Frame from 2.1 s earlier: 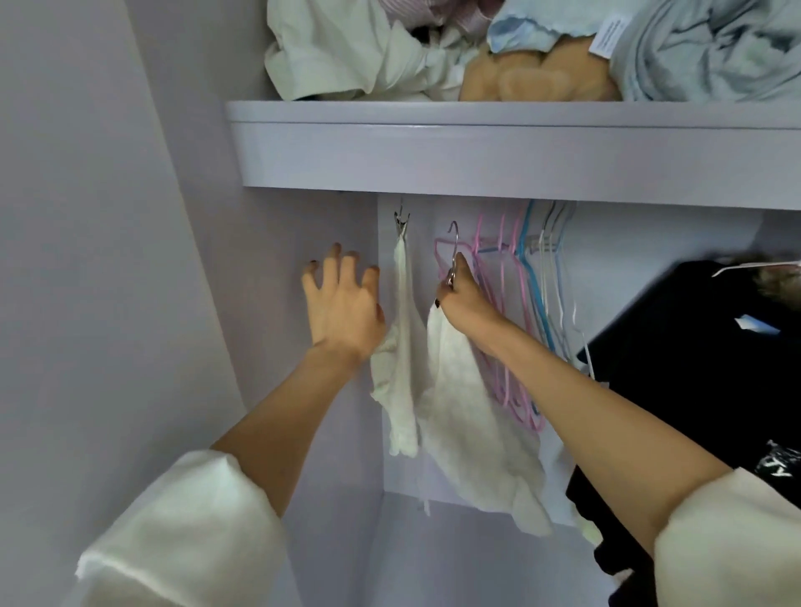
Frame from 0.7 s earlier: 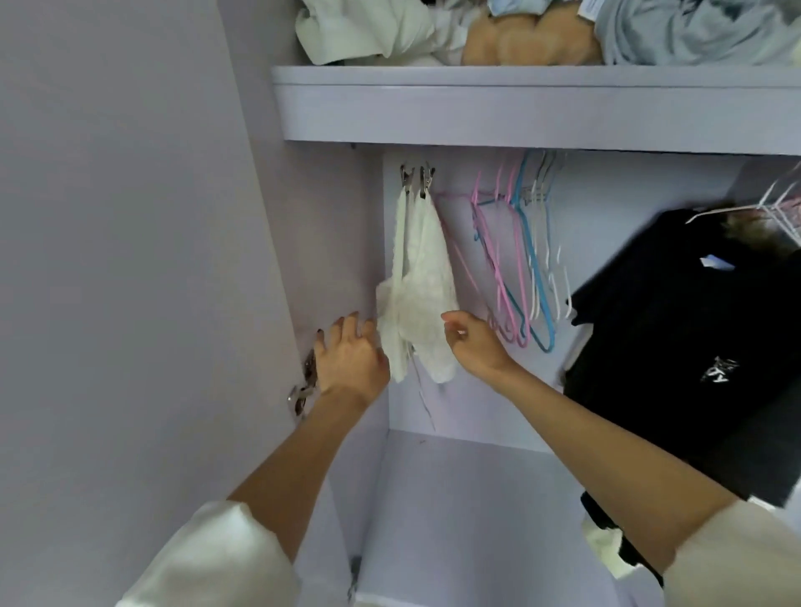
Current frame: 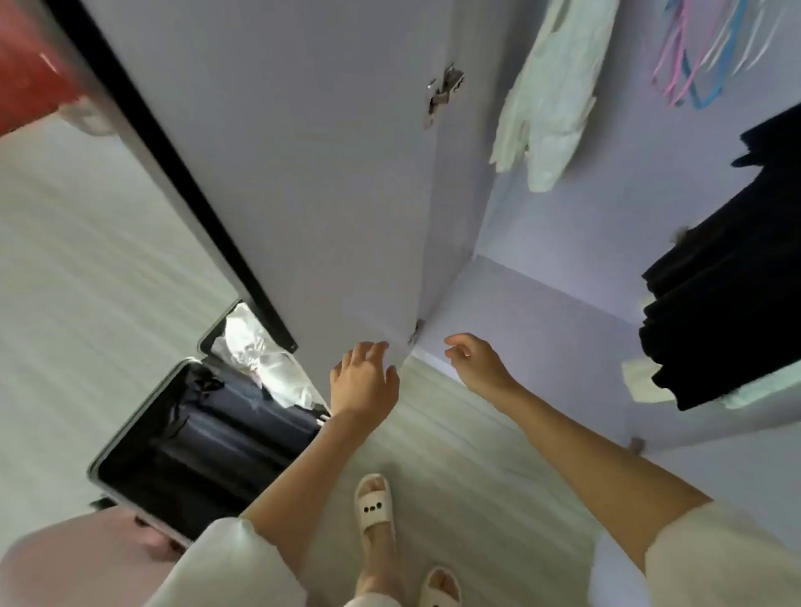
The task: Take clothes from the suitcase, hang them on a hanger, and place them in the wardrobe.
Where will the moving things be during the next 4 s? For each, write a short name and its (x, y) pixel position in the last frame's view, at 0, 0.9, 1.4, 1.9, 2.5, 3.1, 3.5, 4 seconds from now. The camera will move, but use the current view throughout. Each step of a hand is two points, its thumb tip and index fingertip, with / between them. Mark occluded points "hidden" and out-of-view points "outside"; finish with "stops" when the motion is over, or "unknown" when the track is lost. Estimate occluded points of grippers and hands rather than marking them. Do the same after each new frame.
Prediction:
white long-sleeved top: (288, 379) (288, 379) (289, 375) (211, 353) (157, 498) (444, 489) (602, 399) (649, 203)
left hand: (391, 361)/(385, 337) (184, 408)/(181, 398) (248, 418)/(245, 409) (222, 390)/(207, 366) (181, 447)/(160, 461) (420, 422)/(468, 420) (595, 357)/(551, 333) (575, 145)/(582, 143)
right hand: (456, 349)/(445, 341) (257, 398)/(261, 389) (302, 388)/(309, 375) (227, 340)/(228, 354) (239, 400)/(243, 396) (482, 441)/(477, 462) (713, 355)/(703, 351) outside

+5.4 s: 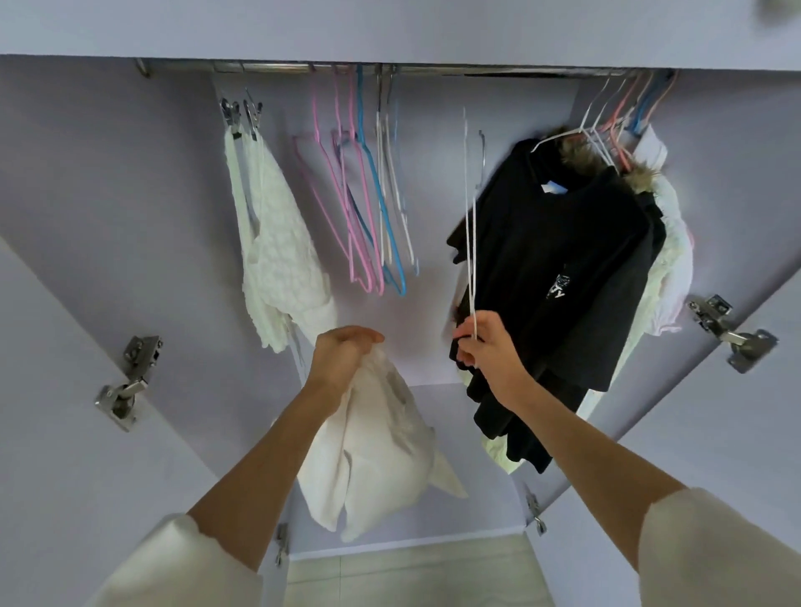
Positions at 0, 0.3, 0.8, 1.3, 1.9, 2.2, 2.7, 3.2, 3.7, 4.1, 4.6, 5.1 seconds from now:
white long-sleeved top: (369, 444) (396, 477) (412, 512) (399, 499) (395, 507) (400, 470) (419, 465) (392, 447) (395, 437) (410, 417) (417, 433) (428, 440)
white wire hanger: (473, 232) (506, 343) (526, 380) (506, 358) (436, 388) (466, 375) (487, 362) (484, 330) (429, 312) (469, 353) (472, 353) (464, 346)
left hand: (363, 346)/(382, 336) (397, 380)/(418, 370) (403, 392)/(425, 372) (387, 381)/(399, 372) (343, 338)/(361, 317) (310, 349)/(311, 325) (362, 358)/(359, 371) (411, 313)/(410, 326) (360, 248)/(371, 241) (304, 272)/(308, 268) (337, 289)/(339, 301) (359, 356)/(343, 322)
right hand: (461, 341)/(459, 323) (511, 361)/(507, 379) (527, 356)/(522, 372) (535, 379)/(533, 388) (480, 370)/(482, 399) (519, 350)/(510, 384) (549, 330)/(538, 365) (512, 339)/(516, 354) (470, 320)/(469, 342) (507, 326)/(498, 365) (492, 322)/(495, 359) (477, 300)/(486, 340)

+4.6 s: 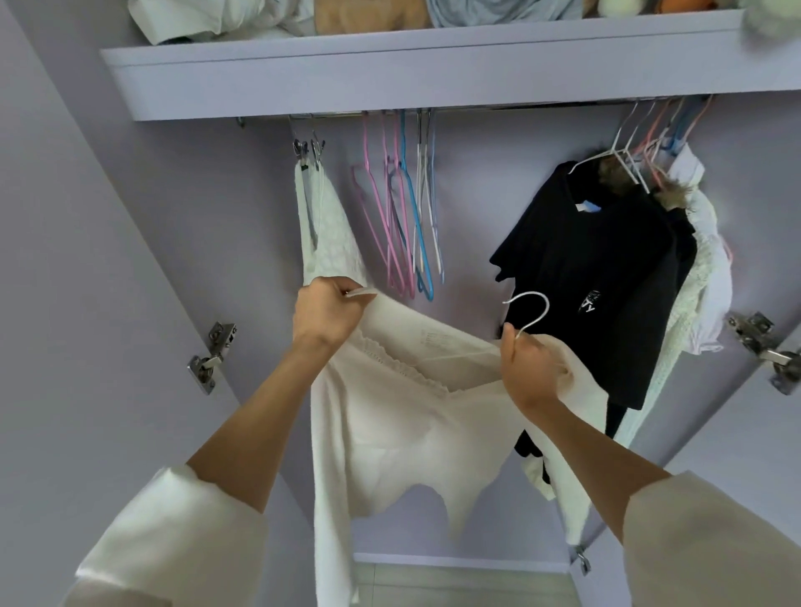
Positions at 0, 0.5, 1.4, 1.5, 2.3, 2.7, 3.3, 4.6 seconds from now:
white long-sleeved top: (432, 419) (441, 427) (427, 444) (426, 440) (536, 463) (577, 413) (570, 315) (570, 317)
white wire hanger: (491, 354) (478, 346) (454, 333) (452, 328) (529, 347) (553, 262) (598, 163) (606, 155)
left hand: (369, 289)/(370, 298) (385, 347)/(376, 320) (363, 322)/(366, 328) (358, 322)/(362, 328) (463, 369)/(461, 349) (533, 292)/(542, 265) (517, 169)/(551, 96) (479, 265)/(494, 193)
right hand: (511, 327)/(511, 361) (494, 304)/(500, 340) (560, 373)/(554, 360) (586, 383)/(579, 368) (629, 402)/(625, 404) (641, 326)/(634, 337) (642, 208)/(637, 219) (619, 335)/(624, 321)

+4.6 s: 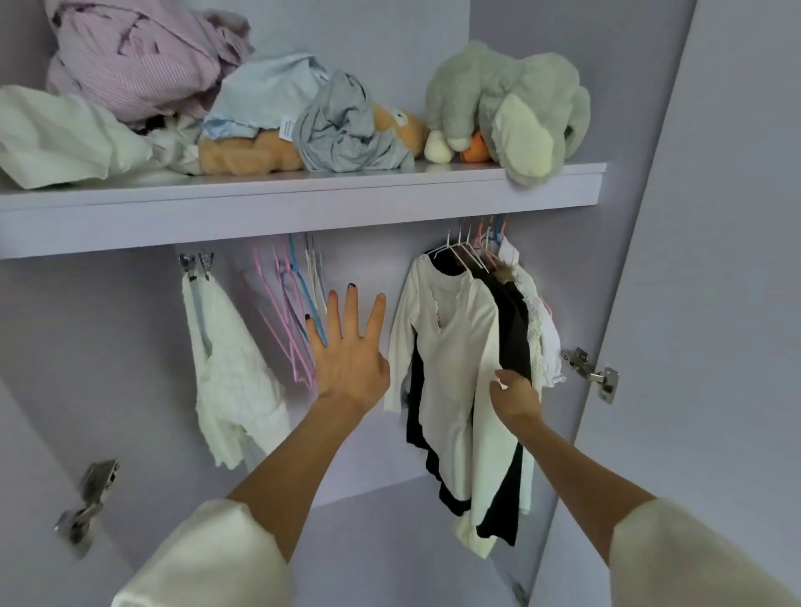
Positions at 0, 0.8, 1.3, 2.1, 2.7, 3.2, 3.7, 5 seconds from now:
white long-sleeved top: (457, 375) (461, 354) stops
left hand: (377, 346)/(378, 287) outside unknown
right hand: (495, 382)/(497, 370) outside outside outside outside unknown

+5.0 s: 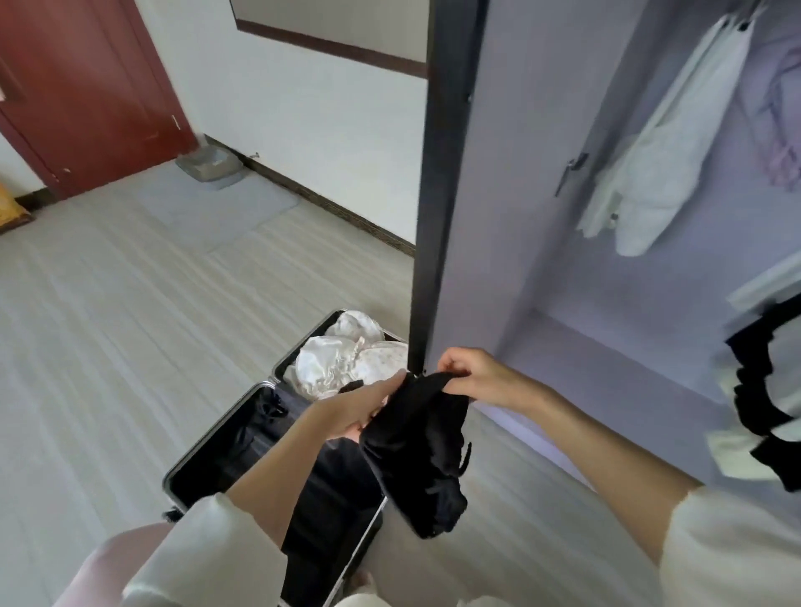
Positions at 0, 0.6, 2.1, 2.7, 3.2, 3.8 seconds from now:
black camisole: (419, 451) (712, 396) (661, 245) (772, 283) outside outside
left hand: (408, 367)/(417, 402) (762, 357)/(790, 349) (751, 192)/(739, 186) outside outside outside
right hand: (440, 386)/(440, 380) (744, 401)/(756, 355) outside outside outside outside

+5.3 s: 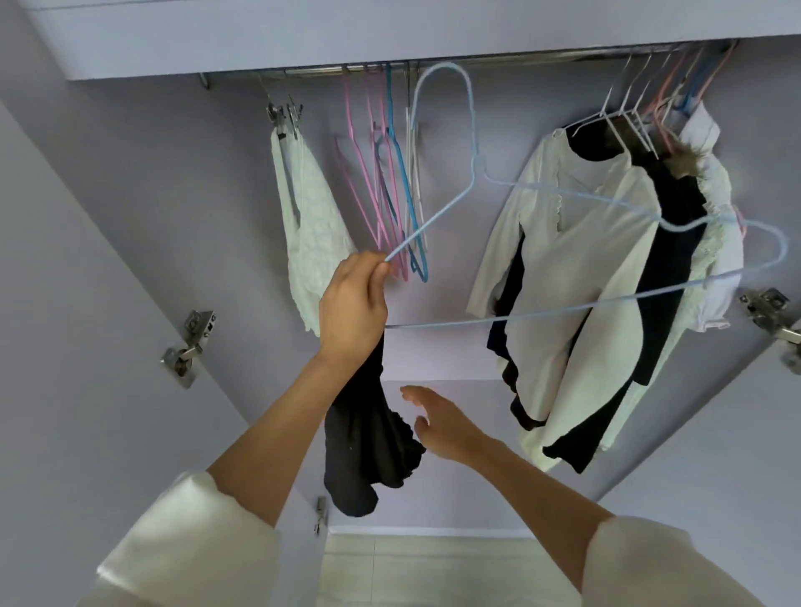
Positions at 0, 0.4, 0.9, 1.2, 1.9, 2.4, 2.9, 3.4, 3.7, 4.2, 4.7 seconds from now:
black camisole: (365, 438) (349, 405) (386, 441) (450, 438) (477, 431) (451, 427) (427, 450) (537, 442) (518, 337) (529, 277) (540, 291)
light blue hanger: (513, 244) (446, 195) (459, 277) (451, 313) (445, 331) (439, 361) (443, 360) (509, 338) (546, 234) (594, 154) (593, 173)
left hand: (382, 261)/(387, 268) (321, 247)/(339, 257) (338, 294)/(348, 298) (359, 320)/(369, 321) (361, 337)/(371, 341) (357, 353)/(370, 358) (364, 346)/(375, 349) (443, 339)/(441, 318) (474, 255)/(475, 226) (495, 132)/(516, 21) (491, 134)/(514, 21)
right hand: (421, 416)/(403, 387) (371, 442)/(380, 432) (420, 391)/(425, 395) (493, 403)/(497, 403) (597, 366)/(591, 372) (563, 368)/(553, 355) (540, 377)/(534, 370) (576, 363)/(578, 381) (613, 267)/(596, 282) (628, 183)/(615, 188) (623, 207)/(607, 215)

